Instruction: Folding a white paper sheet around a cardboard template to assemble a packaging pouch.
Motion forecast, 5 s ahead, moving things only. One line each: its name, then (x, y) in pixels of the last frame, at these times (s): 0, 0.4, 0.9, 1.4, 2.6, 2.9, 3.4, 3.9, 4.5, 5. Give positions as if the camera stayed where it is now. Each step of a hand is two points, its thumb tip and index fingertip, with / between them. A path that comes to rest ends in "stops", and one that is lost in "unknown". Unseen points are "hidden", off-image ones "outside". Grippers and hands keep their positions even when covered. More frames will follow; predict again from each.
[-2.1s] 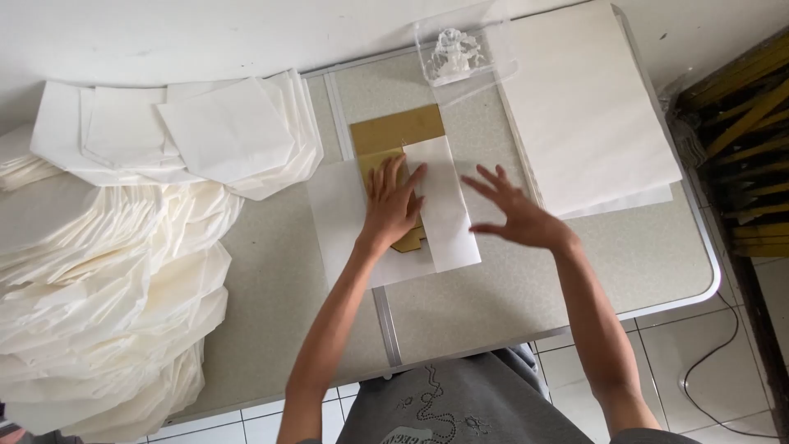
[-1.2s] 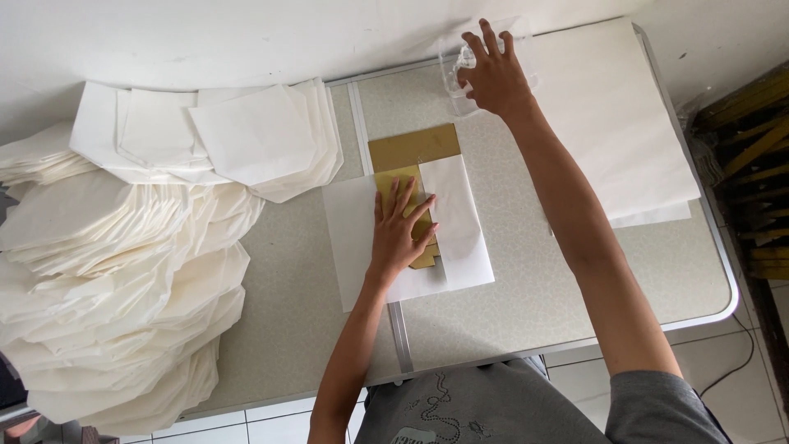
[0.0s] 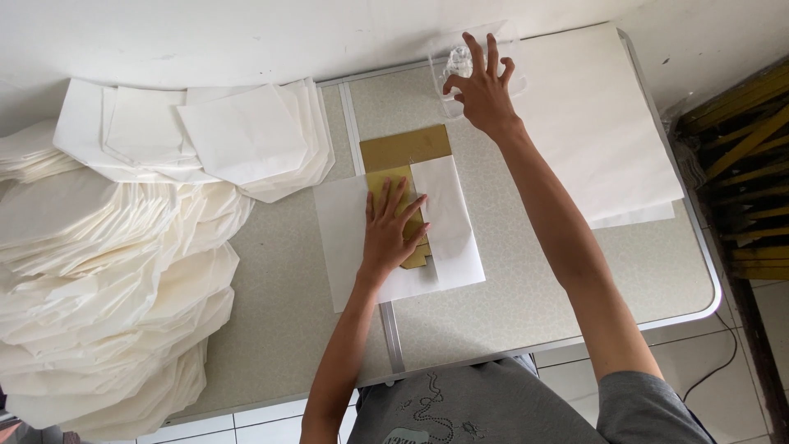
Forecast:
left hand: (429, 224)/(425, 196) (430, 225)/(426, 196) (429, 226)/(425, 197) (429, 225)/(425, 197) (431, 225)/(428, 199) (430, 226)/(428, 200) (431, 227)/(428, 200) (430, 227)/(428, 200) (431, 228)/(405, 183) (432, 229)/(407, 183)
right hand: (461, 95)/(448, 93) (458, 96)/(452, 90) (455, 90)/(445, 93) (457, 95)/(445, 85) (433, 179)/(419, 170) (429, 185)/(409, 171) (433, 183)/(413, 168) (426, 186)/(414, 155) (439, 180)/(415, 191) (436, 185)/(412, 181)

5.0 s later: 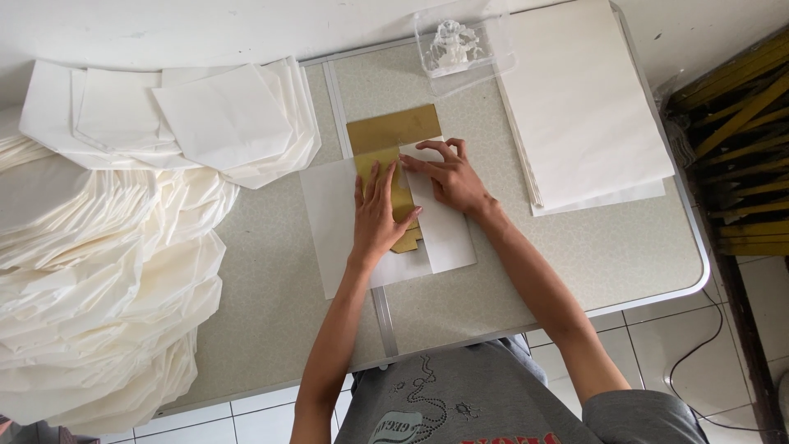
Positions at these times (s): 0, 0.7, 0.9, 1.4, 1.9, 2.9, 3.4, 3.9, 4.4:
right hand: (427, 165)/(402, 162) (430, 172)/(412, 193) (440, 167)/(417, 175) (448, 183)/(415, 174) (441, 88)/(435, 53) (458, 74)/(440, 54) (424, 156)/(414, 146) (428, 186)/(414, 187) (429, 183)/(409, 177)

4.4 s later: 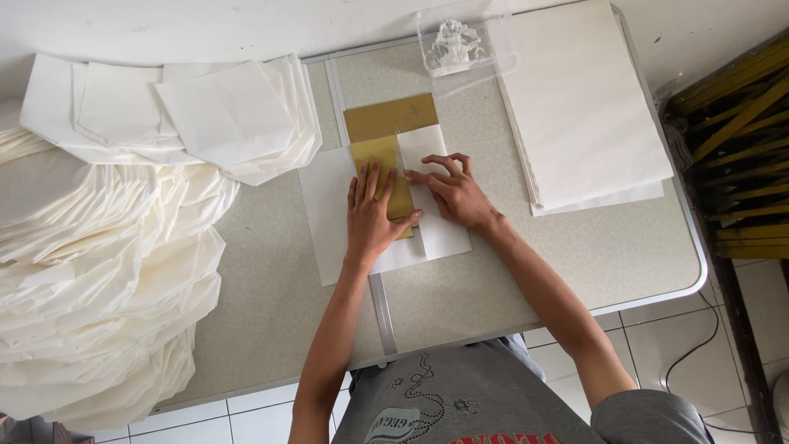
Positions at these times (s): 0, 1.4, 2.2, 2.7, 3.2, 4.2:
left hand: (424, 214)/(396, 172) (428, 232)/(402, 167) (426, 223)/(414, 176) (427, 225)/(414, 176) (428, 226)/(412, 176) (429, 228)/(390, 156)
right hand: (428, 182)/(408, 175) (436, 177)/(418, 157) (431, 182)/(413, 192) (435, 189)/(414, 194) (439, 191)/(411, 179) (402, 189)/(414, 106)

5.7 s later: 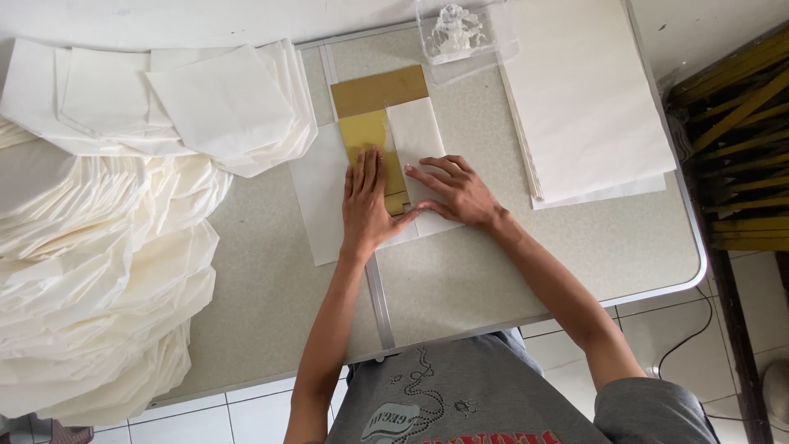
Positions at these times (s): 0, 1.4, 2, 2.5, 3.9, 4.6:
right hand: (414, 206)/(405, 170) (434, 184)/(415, 181) (433, 182)/(414, 186) (432, 184)/(409, 190) (444, 107)/(437, 81) (478, 50)/(444, 52)

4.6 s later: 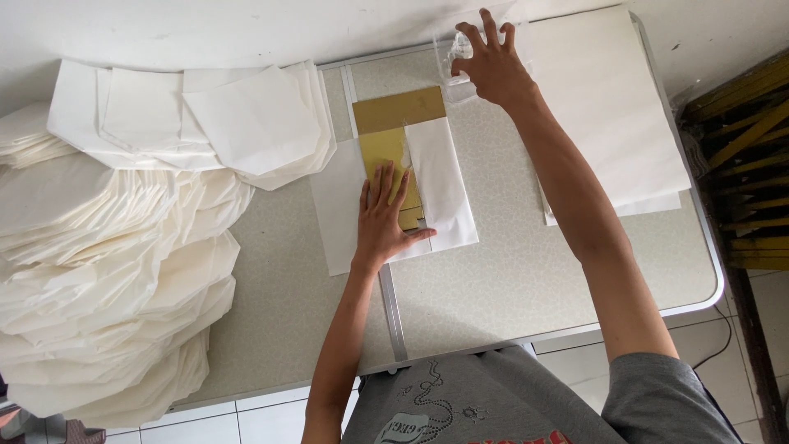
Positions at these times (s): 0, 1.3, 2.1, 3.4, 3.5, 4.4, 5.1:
left hand: (437, 231)/(407, 172) (436, 232)/(404, 172) (440, 244)/(411, 172) (421, 209)/(429, 193) stops
right hand: (492, 69)/(458, 72) (464, 58)/(451, 66) (452, 216)/(440, 206) (447, 221)/(432, 212) (446, 222)/(432, 209) (441, 239)/(433, 208) (458, 220)/(434, 229)

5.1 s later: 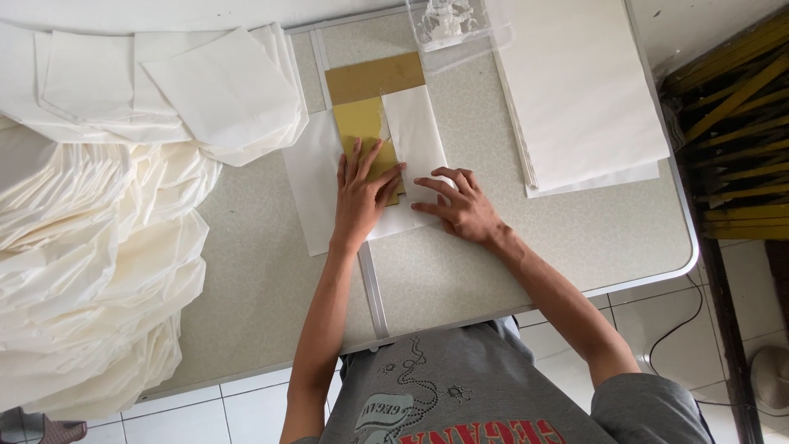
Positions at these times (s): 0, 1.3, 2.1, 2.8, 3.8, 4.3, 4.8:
white paper sheet: (371, 169) (372, 170) (372, 169) (371, 169) (376, 169) (383, 168) (397, 167)
left hand: (400, 180)/(406, 168) (398, 180)/(406, 167) (400, 179)/(407, 166) (399, 179)/(407, 167) (329, 199)/(305, 177) (343, 204)/(318, 157) (394, 192)/(375, 145)
right hand: (438, 196)/(413, 205) (441, 204)/(412, 227) (443, 189)/(414, 197) (435, 194)/(411, 208) (430, 156)/(421, 122) (430, 159)/(425, 126) (433, 157)/(424, 128)

